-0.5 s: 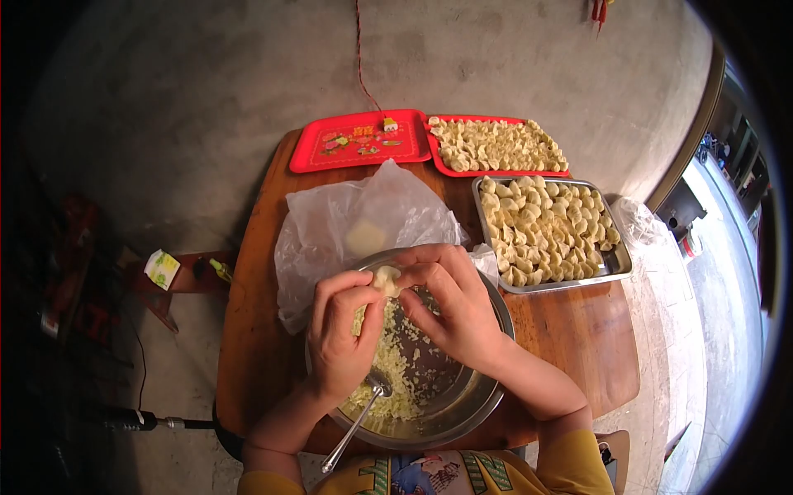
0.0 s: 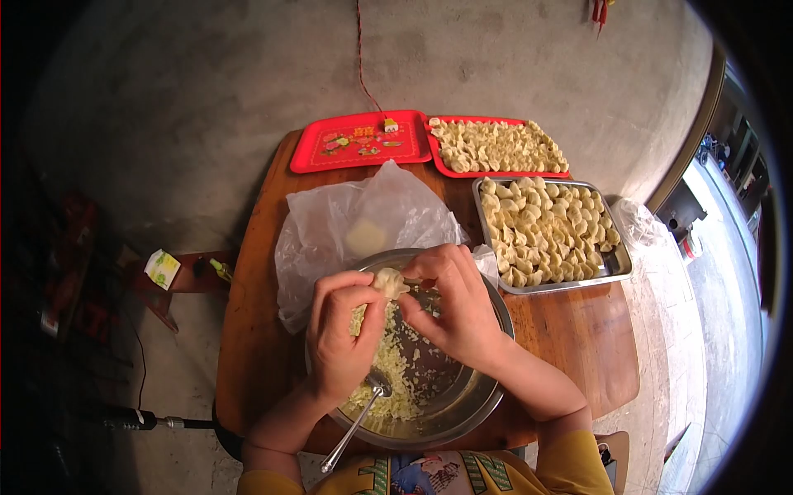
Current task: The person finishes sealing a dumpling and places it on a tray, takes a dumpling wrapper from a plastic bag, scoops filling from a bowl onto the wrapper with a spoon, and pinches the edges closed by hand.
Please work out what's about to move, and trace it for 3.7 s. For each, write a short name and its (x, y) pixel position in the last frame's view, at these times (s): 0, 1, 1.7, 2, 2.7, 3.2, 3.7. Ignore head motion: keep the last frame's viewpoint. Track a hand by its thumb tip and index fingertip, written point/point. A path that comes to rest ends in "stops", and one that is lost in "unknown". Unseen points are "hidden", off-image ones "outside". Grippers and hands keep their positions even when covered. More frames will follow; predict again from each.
left hand: (380, 302)/(374, 291) (376, 301)/(379, 291) (368, 292)/(362, 274) (365, 291)/(367, 285) (378, 299)/(371, 282) (380, 301)/(376, 278) (381, 301)/(380, 278)

